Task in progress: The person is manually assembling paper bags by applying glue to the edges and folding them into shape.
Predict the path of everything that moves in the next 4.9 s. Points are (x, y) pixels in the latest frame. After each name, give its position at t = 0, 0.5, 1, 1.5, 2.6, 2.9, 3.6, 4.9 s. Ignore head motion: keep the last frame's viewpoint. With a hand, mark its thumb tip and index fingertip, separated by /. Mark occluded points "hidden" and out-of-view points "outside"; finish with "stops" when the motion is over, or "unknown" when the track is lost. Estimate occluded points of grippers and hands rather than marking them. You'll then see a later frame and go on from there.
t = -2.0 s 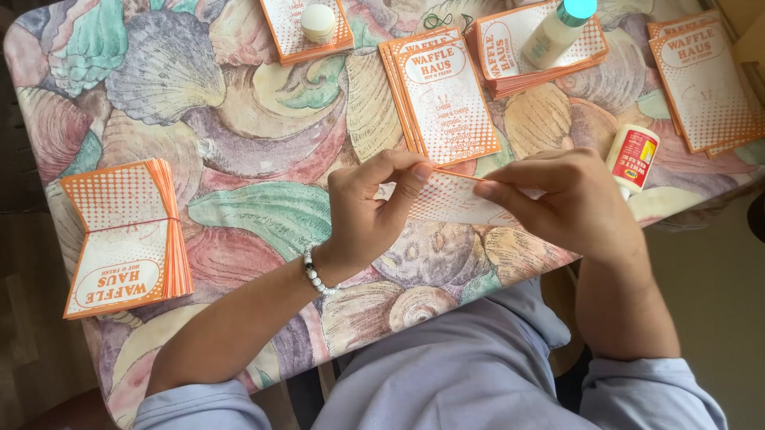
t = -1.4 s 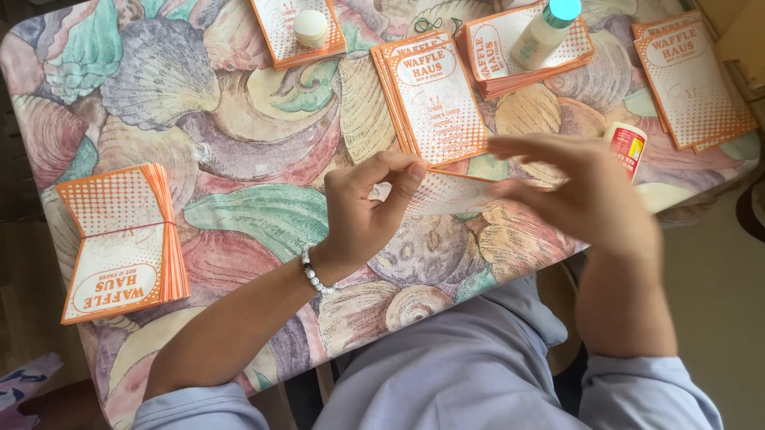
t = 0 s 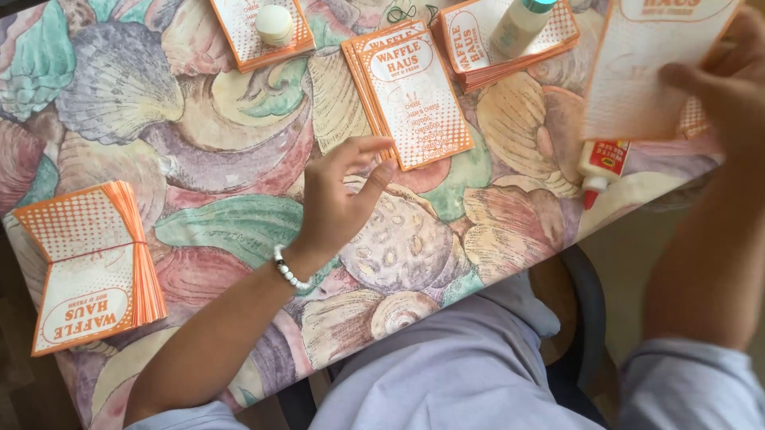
orange and white Waffle Haus paper bag: (651, 66) (674, 52) (676, 74) stops
orange and white Waffle Haus paper bag: (417, 99) (417, 99) (416, 99) (464, 95) (477, 107) (471, 103) (419, 112) (448, 157)
white glue bottle with red label and nozzle: (604, 160) (604, 160) (604, 160) (604, 160) (604, 160) (604, 160) (604, 160) (722, 171)
left hand: (394, 164)/(394, 142) (405, 188)/(411, 150) (406, 193)/(406, 148) (405, 190)/(408, 141) (372, 154)/(384, 121) (364, 154)/(377, 118) (416, 182)/(420, 147) (429, 225)/(451, 200)
right hand: (665, 72)/(692, 20) (674, 74)/(687, 56) (459, 142)/(470, 104) (527, 131)/(532, 107) (512, 142)/(540, 99) (514, 134)/(527, 118) (433, 192)/(426, 182) (727, 172)/(720, 175)

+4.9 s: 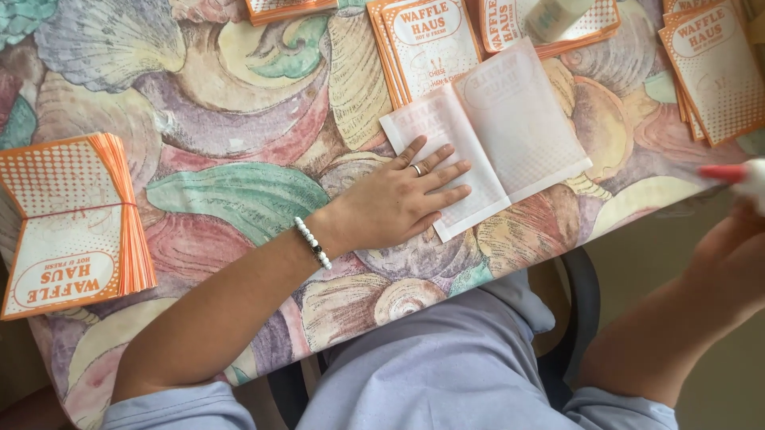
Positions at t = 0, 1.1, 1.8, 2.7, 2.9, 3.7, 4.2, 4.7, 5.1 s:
white glue bottle with red label and nozzle: (755, 182) (509, 241) (545, 226) (556, 224) (572, 216) (554, 226) (560, 220) (582, 215) (673, 216)
left hand: (445, 213)/(470, 189) (449, 233)/(473, 190) (449, 232)/(473, 190) (448, 232)/(474, 190) (448, 233)/(473, 190) (448, 231)/(474, 190) (449, 232)/(474, 190) (447, 232)/(472, 190) (453, 228)/(482, 200)
right hand: (754, 184)/(747, 186) (478, 228)/(497, 222) (521, 204)/(538, 209) (539, 202)/(559, 203) (556, 194)/(585, 193) (534, 207)/(553, 207) (540, 201)/(557, 195) (564, 193)/(579, 195) (665, 198)/(678, 197)

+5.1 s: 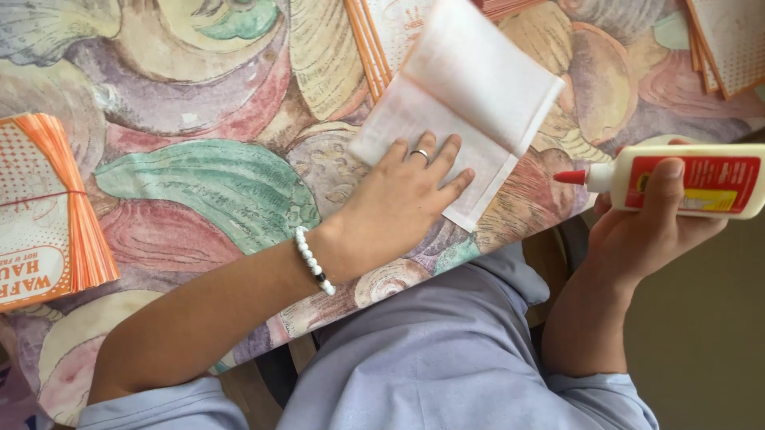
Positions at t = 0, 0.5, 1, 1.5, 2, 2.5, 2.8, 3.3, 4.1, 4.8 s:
orange and white Waffle Haus paper bag: (460, 115) (463, 121) (459, 128) (457, 130) (458, 129) (458, 127) (458, 126) (459, 127) (457, 129) (455, 133)
white glue bottle with red label and nozzle: (681, 180) (650, 196) (502, 233) (501, 240) (530, 232) (559, 224) (563, 219) (580, 213) (637, 199) (648, 147)
left hand: (438, 203)/(470, 170) (494, 176)/(507, 171) (433, 225)/(449, 198) (434, 228)/(448, 198) (431, 227)/(449, 198) (429, 227)/(448, 197) (429, 227)/(449, 196) (430, 228)/(450, 197) (427, 229)/(446, 197) (428, 224)/(438, 205)
right hand: (673, 161)/(689, 158) (626, 177)/(639, 166) (471, 224)/(493, 209) (479, 224)/(500, 214) (510, 212)/(533, 207) (541, 204)/(561, 201) (547, 198)/(568, 192) (566, 192)/(630, 176) (626, 178)/(659, 181) (626, 133)/(630, 152)

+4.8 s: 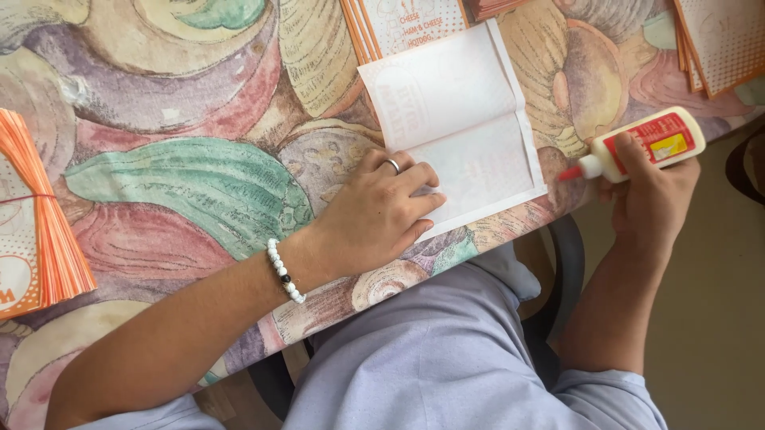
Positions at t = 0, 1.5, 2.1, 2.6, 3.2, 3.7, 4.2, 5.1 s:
orange and white Waffle Haus paper bag: (454, 131) (453, 226) (471, 148) (452, 172) (440, 174) (434, 176) (461, 145) (465, 151)
white glue bottle with red label and nozzle: (643, 146) (664, 122) stops
left hand: (427, 224)/(437, 205) (433, 187)/(442, 189) (416, 165)/(414, 111) (425, 142)/(428, 125) (413, 160)/(415, 143) (376, 113)/(367, 30) (383, 107)/(385, 84) (380, 108)/(377, 95)
right hand: (619, 131)/(622, 150) (477, 190)/(460, 147) (487, 128)/(559, 26) (495, 132)/(617, 33) (467, 145)/(476, 145) (459, 184)/(495, 67) (524, 143)/(581, 70) (549, 123)/(607, 69)

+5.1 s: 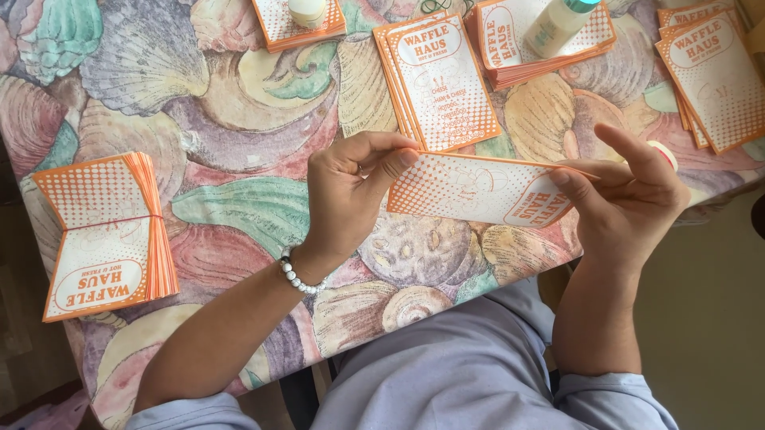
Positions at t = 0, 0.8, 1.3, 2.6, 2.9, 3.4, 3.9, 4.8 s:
orange and white Waffle Haus paper bag: (480, 189) (436, 190) (477, 193) (711, 113) (708, 49) (712, 76) stops
orange and white Waffle Haus paper bag: (443, 84) (443, 84) (443, 84) (443, 84) (443, 84) (446, 85) (481, 100) (460, 169)
left hand: (415, 155)/(413, 146) (429, 170)/(428, 160) (422, 161)/(420, 155) (441, 169)/(438, 164) (433, 198)/(434, 151) (435, 205)/(433, 156) (433, 187)/(436, 139) (433, 223)/(456, 188)
right hand: (555, 171)/(600, 129) (428, 171)/(442, 170) (586, 196)/(590, 192) (749, 70)/(734, 47) (700, 73)/(705, 63) (476, 133)/(512, 89) (539, 127)/(542, 121) (642, 159)/(678, 141)

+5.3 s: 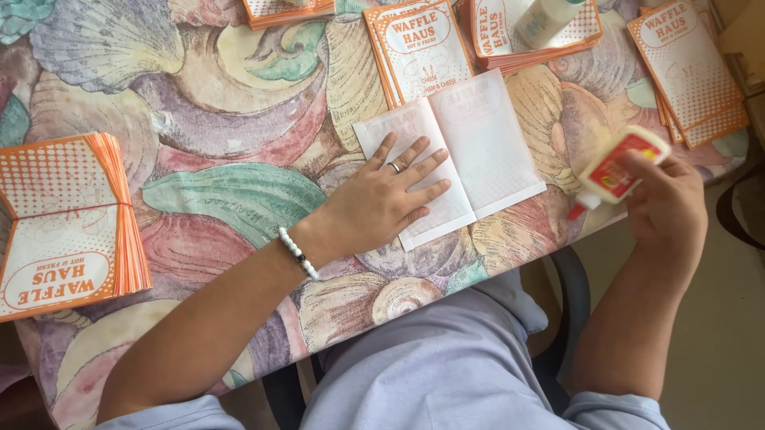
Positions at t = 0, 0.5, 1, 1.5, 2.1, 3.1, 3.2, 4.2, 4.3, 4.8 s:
white glue bottle with red label and nozzle: (622, 167) (676, 199) (478, 235) (505, 232) (482, 241) (512, 231) (534, 222) (523, 226) (539, 219) (543, 217)
left hand: (431, 211)/(449, 185) (433, 214)/(456, 174) (427, 232)/(453, 190) stops
right hand: (624, 156)/(628, 154) (692, 201)/(665, 171) (445, 229)/(458, 223) (484, 215)/(498, 219) (453, 229)/(470, 225) (497, 210)/(510, 213) (518, 200)/(534, 207) (507, 208)/(514, 219) (526, 197)/(536, 204) (528, 196)/(539, 201)

